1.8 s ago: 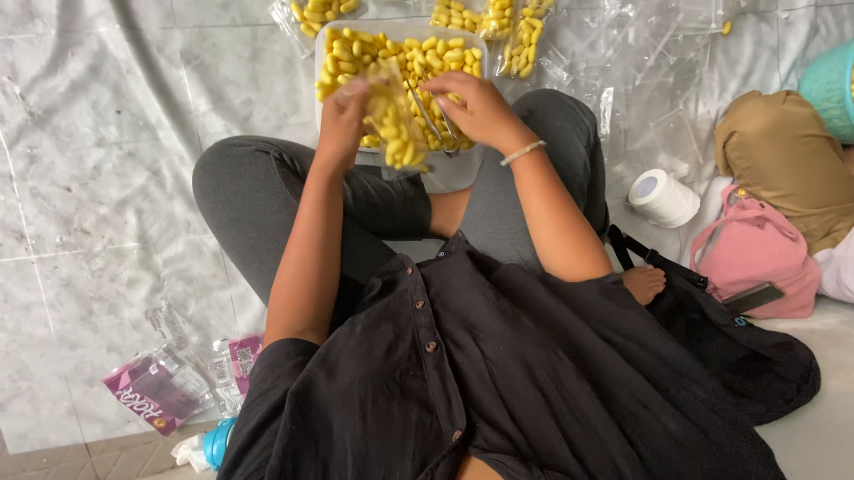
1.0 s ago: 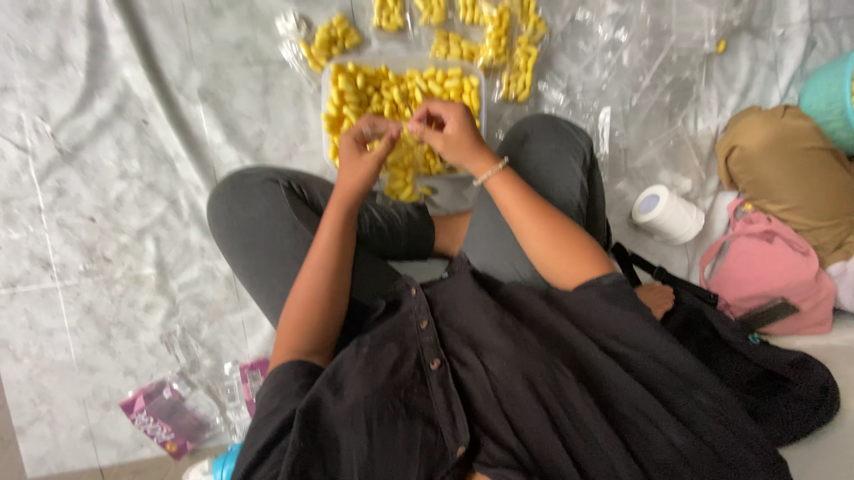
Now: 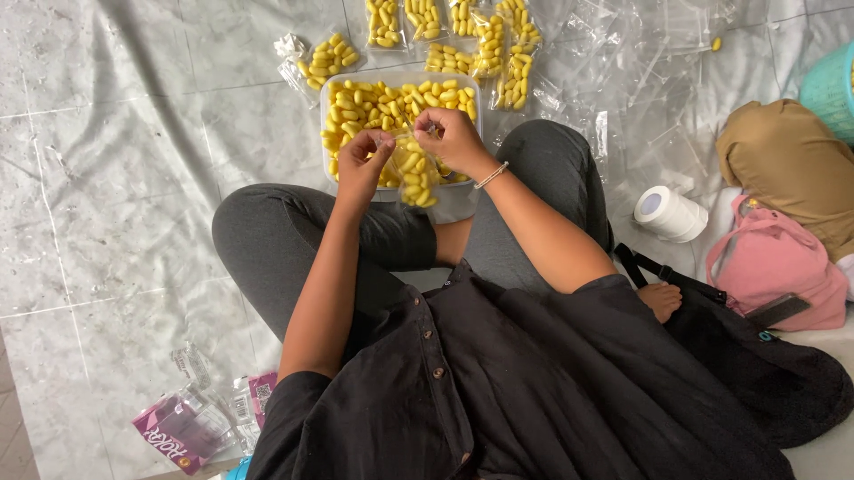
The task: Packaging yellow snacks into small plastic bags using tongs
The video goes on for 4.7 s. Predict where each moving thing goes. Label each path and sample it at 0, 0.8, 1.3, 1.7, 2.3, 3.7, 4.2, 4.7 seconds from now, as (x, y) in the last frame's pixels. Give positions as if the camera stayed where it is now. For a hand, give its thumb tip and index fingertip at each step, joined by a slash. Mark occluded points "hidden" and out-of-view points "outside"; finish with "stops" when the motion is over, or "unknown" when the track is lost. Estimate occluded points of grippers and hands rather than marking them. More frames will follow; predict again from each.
clear plastic bag full of yellow snacks: (414, 172) (412, 177) (405, 173) (411, 180) (392, 173) (498, 91) (508, 84) (508, 84)
left hand: (393, 140)/(390, 137) (401, 144)/(400, 144) (394, 139)/(394, 142) (403, 146)/(398, 149) (385, 134)/(382, 144) (324, 141)/(328, 132) (342, 140)/(343, 131) (341, 133)/(350, 129)
right hand: (413, 133)/(413, 129) (406, 142)/(406, 138) (405, 141)/(409, 141) (403, 150)/(403, 147) (393, 142)/(418, 148) (502, 73)/(496, 69) (556, 96)/(558, 102) (575, 89)/(575, 80)

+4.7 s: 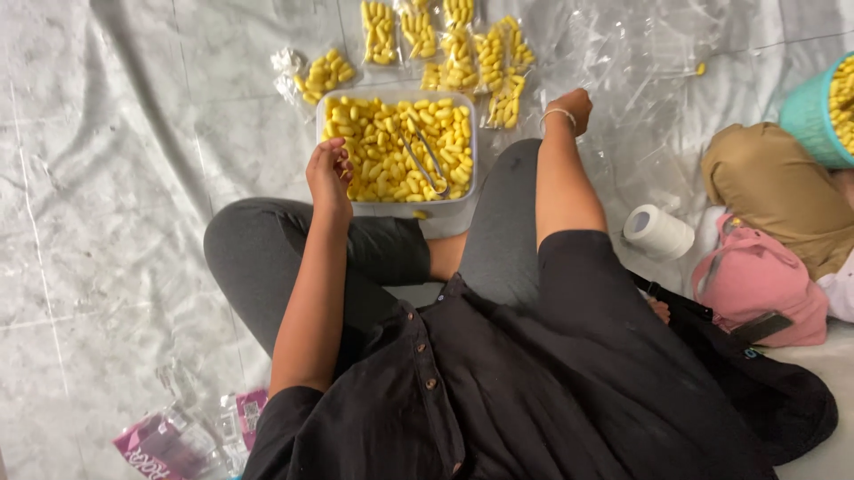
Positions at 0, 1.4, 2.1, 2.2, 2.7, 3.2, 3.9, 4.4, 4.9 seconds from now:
small clear plastic bag: hidden (379, 120) (382, 136) (384, 136) (376, 132) (377, 129) (377, 131) (378, 135) (370, 125)
left hand: (334, 148)/(342, 144) (347, 136)/(348, 113) (381, 149)/(358, 120) (383, 150)/(370, 126) (374, 144)/(366, 124) (379, 148)/(364, 125) (382, 149)/(366, 130) (380, 151)/(367, 137) (377, 154)/(370, 160)
right hand: (563, 109)/(563, 100) (421, 110)/(421, 112) (408, 138)/(404, 123) (399, 145)/(394, 113) (375, 167)/(379, 134) (382, 160)/(378, 136) (389, 152)/(376, 143) (391, 160)/(380, 152) (389, 167)/(386, 162)

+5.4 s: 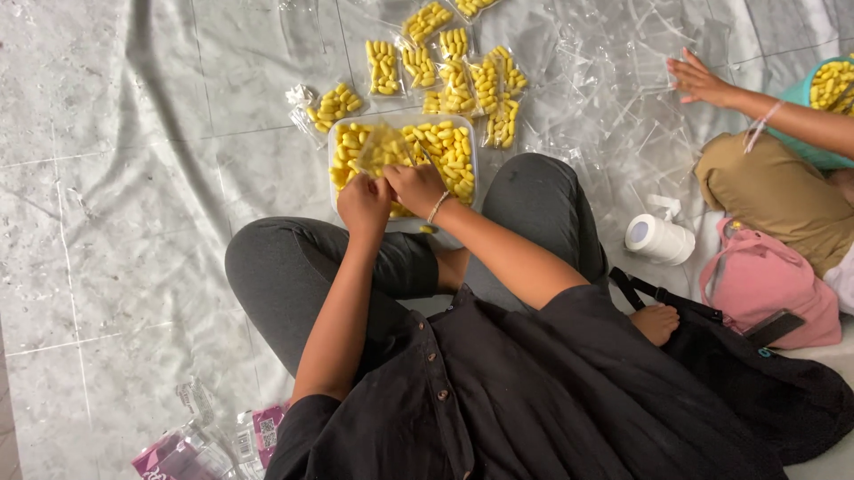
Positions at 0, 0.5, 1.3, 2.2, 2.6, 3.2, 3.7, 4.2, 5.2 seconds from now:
small clear plastic bag: (383, 151) (369, 149) (328, 146) (355, 167) (328, 169) (326, 166) (321, 165) (342, 159) (321, 153)
metal tongs: (431, 187) (431, 187) (431, 187) (426, 174) (425, 169) (428, 157) (417, 149) (370, 162) (388, 160)
left hand: (375, 181)/(372, 197) (388, 181)/(380, 196) (347, 158)/(341, 148) (349, 158)/(378, 149) (309, 158)/(320, 148) (312, 152)/(321, 142) (308, 154)/(316, 140) (350, 158)/(351, 128) (307, 151)/(314, 126)
right hand: (391, 186)/(392, 181) (399, 177)/(407, 173) (398, 155)/(398, 144) (374, 179)/(377, 177) (421, 176)/(442, 160) (438, 172)/(448, 166) (434, 161)/(430, 161) (392, 179)/(385, 167) (420, 172)/(412, 156)

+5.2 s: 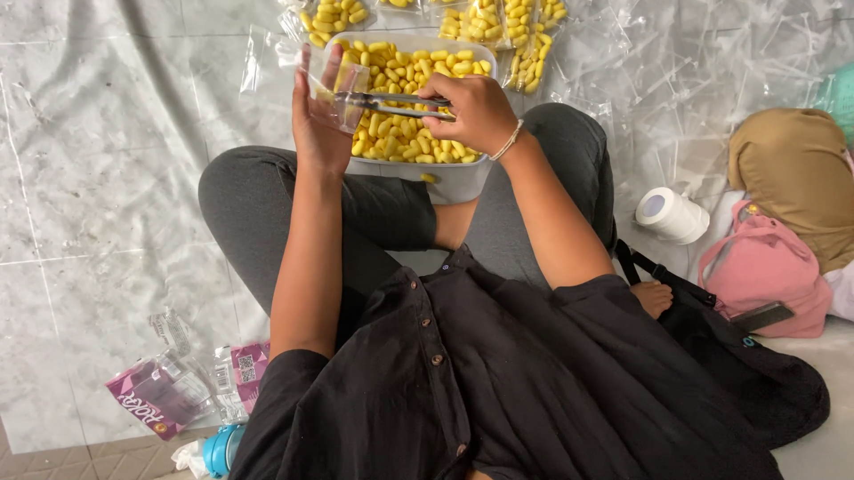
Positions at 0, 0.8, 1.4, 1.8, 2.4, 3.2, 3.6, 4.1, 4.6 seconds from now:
small clear plastic bag: (314, 80) (349, 88) (368, 91) (341, 87) (340, 87) (326, 85) stops
metal tongs: (395, 105) (394, 100) (395, 99) (432, 86) (421, 88) (434, 83) (435, 83) (439, 76) (434, 85)
left hand: (297, 76)/(307, 43) (363, 95)/(385, 76) (331, 82)/(362, 67) (295, 76)/(298, 58) (300, 82)/(310, 64) (287, 86)/(290, 69) stops
right hand: (428, 118)/(422, 97) (426, 117)/(423, 91) (425, 114)/(411, 85) (462, 102)/(461, 74) (452, 99)/(450, 83) (465, 93)/(459, 73) (465, 93)/(460, 73) (468, 88)/(468, 75) (460, 91)/(463, 89)

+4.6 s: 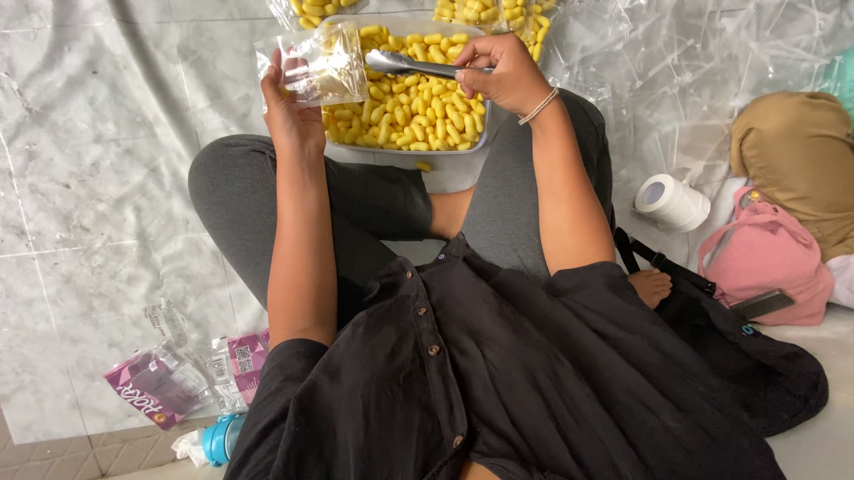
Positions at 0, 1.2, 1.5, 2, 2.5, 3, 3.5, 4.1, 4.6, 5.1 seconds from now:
small clear plastic bag: (314, 67) (303, 94) (291, 89) (314, 92) (324, 93) (320, 86) (302, 87) (317, 91) (339, 90) (307, 83)
metal tongs: (424, 67) (361, 103) (436, 78) (428, 77) (389, 100) (372, 98) (445, 100) (429, 101) (375, 101) (426, 87)
left hand: (274, 68)/(279, 50) (280, 73)/(291, 48) (262, 71)/(271, 48) (285, 73)/(303, 51) (303, 73)/(329, 47) (304, 69)/(322, 44) (276, 69)/(298, 47) (288, 74)/(315, 56) (322, 73)/(353, 50) (282, 69)/(307, 45)
right hand: (453, 73)/(456, 72) (390, 111)/(382, 105) (463, 89)/(455, 70) (453, 85)/(450, 91) (415, 107)/(403, 90) (395, 113)/(393, 102) (463, 111)/(475, 100) (460, 105)/(449, 95) (394, 110)/(397, 116) (455, 95)/(450, 92)

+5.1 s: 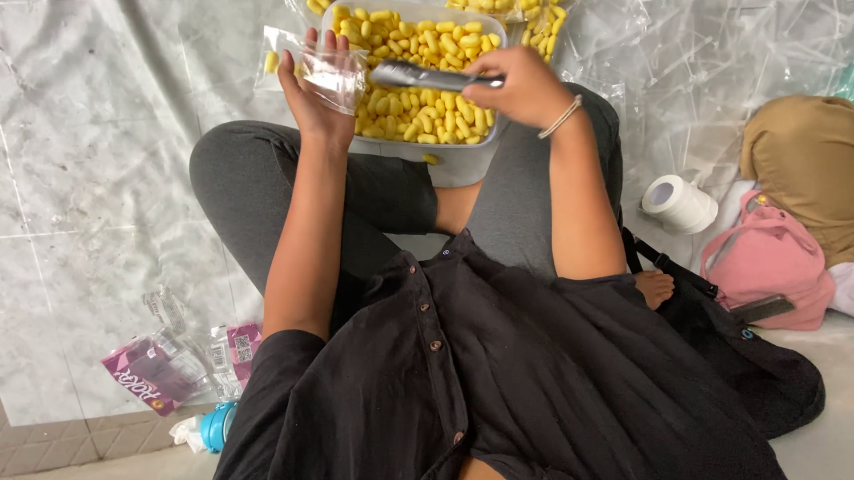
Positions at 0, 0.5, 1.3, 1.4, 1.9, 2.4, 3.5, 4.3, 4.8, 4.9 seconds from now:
metal tongs: (436, 79) (443, 84) (381, 86) (381, 86) (412, 88) (415, 80) (396, 90) (454, 49) (435, 41) (437, 40)
left hand: (287, 55)/(312, 31) (291, 55)/(317, 33) (305, 57)/(338, 34) (304, 55)/(338, 32) (279, 61)/(314, 32) (285, 60)/(317, 38) (285, 60)/(321, 36) (281, 62)/(312, 43) (291, 60)/(325, 43) (285, 59)/(316, 41)
right hand: (466, 89)/(460, 85) (461, 90)/(472, 97) (408, 99)/(403, 83) (410, 98)/(405, 79) (442, 94)/(434, 94) (449, 96)/(439, 85) (424, 98)/(414, 81) (464, 65)/(470, 59) (443, 62)/(459, 55) (452, 54)/(462, 68)

